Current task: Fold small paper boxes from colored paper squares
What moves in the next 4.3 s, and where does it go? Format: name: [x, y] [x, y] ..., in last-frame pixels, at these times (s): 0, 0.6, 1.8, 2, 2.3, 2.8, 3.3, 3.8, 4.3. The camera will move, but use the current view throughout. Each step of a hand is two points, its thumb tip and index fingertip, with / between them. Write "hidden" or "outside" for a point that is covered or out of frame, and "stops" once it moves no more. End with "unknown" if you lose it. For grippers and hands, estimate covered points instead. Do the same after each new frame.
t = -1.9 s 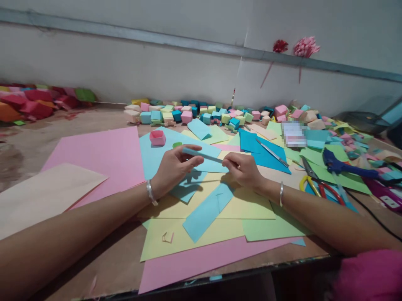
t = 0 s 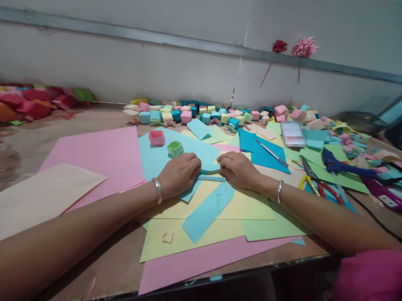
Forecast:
light blue folded paper strip: [210, 168] [209, 170] [209, 157] [209, 159] [212, 161] [213, 158] [213, 163] [213, 169] [211, 173]
left hand: [199, 166]/[197, 171] [201, 173]/[197, 175] [198, 155]/[194, 156] [201, 159]/[197, 159] [203, 162]/[200, 163] [201, 162]/[200, 163] [201, 166]/[206, 166] [208, 171]/[210, 171] [209, 173]/[207, 178]
right hand: [222, 170]/[222, 172] [221, 173]/[221, 173] [230, 165]/[221, 159] [224, 163]/[225, 163] [226, 159]/[228, 159] [227, 158]/[227, 148] [220, 164]/[219, 162] [221, 166]/[220, 172] [213, 173]/[215, 176]

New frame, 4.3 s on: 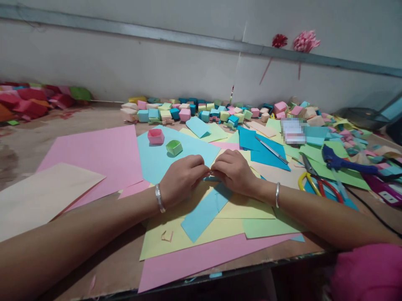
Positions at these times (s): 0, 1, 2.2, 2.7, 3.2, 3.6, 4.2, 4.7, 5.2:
light blue folded paper strip: [210, 171] [209, 168] [225, 148] [211, 159] [205, 159] [208, 157] [208, 160] [210, 166] [209, 163]
left hand: [208, 171]/[206, 176] [206, 168]/[202, 174] [193, 153]/[192, 157] [201, 159]/[201, 163] [196, 158]/[196, 164] [198, 157]/[200, 159] [200, 162]/[202, 149] [199, 166]/[194, 169] [197, 165]/[199, 170]
right hand: [212, 171]/[214, 174] [220, 166]/[218, 172] [238, 153]/[232, 156] [224, 159]/[220, 165] [231, 155]/[231, 161] [228, 157]/[224, 155] [228, 155]/[229, 164] [225, 164]/[226, 170] [222, 163]/[223, 168]

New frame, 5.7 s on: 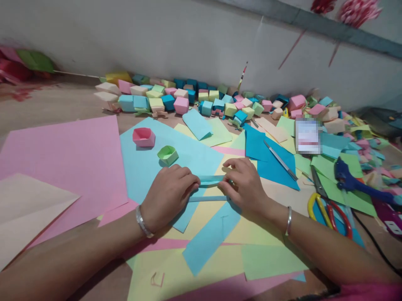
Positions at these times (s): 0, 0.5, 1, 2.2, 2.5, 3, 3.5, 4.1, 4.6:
left hand: [197, 183]/[196, 188] [199, 183]/[207, 186] [198, 183]/[195, 189] [193, 183]/[181, 190] [191, 181]/[190, 185] [194, 195]/[195, 203] [202, 199]/[198, 200] [208, 210]/[203, 196] [200, 195]/[182, 201]
right hand: [222, 182]/[226, 186] [223, 183]/[226, 187] [223, 183]/[230, 188] [225, 183]/[228, 184] [227, 182]/[223, 186] [228, 193]/[222, 194] [233, 194]/[231, 198] [236, 198]/[231, 197] [235, 197]/[235, 202]

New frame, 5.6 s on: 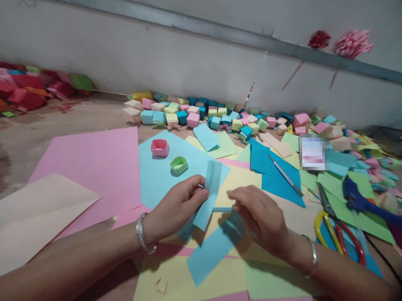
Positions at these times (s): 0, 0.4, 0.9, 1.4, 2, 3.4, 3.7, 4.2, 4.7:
light blue folded paper strip: [209, 194] [219, 192] stops
left hand: [211, 190]/[206, 199] [208, 187]/[210, 181] [204, 193]/[201, 199] [206, 193]/[201, 198] [209, 192]/[200, 194] [203, 205]/[204, 208] [181, 202]/[184, 214] [205, 193]/[204, 199] [204, 193]/[202, 200]
right hand: [237, 207]/[224, 200] [239, 195]/[234, 200] [231, 194]/[233, 204] [231, 194]/[236, 201] [233, 195]/[237, 200] [245, 212]/[245, 220] [247, 209]/[245, 218] [244, 203]/[243, 212] [237, 195]/[234, 203]

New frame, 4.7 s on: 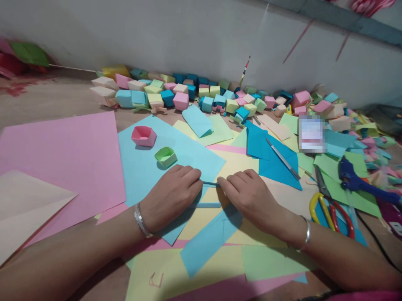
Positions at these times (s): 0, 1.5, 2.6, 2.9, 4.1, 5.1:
light blue folded paper strip: [210, 183] [215, 186] [215, 186] [217, 181] [215, 192] [213, 186]
left hand: [196, 184]/[194, 191] [201, 187]/[200, 188] [200, 183]/[204, 182] [194, 183]/[210, 177] [205, 195]/[209, 196] [202, 185]/[202, 190]
right hand: [232, 184]/[230, 192] [238, 181]/[236, 194] [235, 182]/[234, 194] [231, 183]/[225, 184] [225, 189]/[218, 188] [234, 188]/[232, 195]

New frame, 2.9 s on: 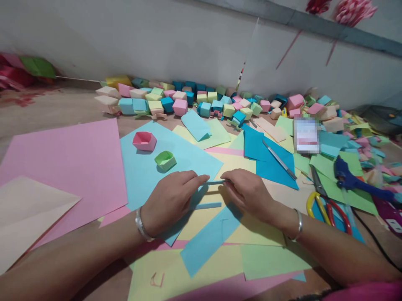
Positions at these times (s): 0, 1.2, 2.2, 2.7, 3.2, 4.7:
light blue folded paper strip: [215, 182] [213, 192] [211, 188] [206, 177] [180, 169] [197, 182]
left hand: [193, 184]/[208, 179] [203, 196]/[207, 196] [201, 186]/[200, 191] [191, 172]/[184, 183] [195, 178]/[194, 185] [196, 183]/[198, 177]
right hand: [228, 184]/[223, 185] [222, 190]/[216, 189] [232, 189]/[230, 196] [226, 181]/[230, 189] [198, 185]/[203, 193] [206, 186]/[203, 187]

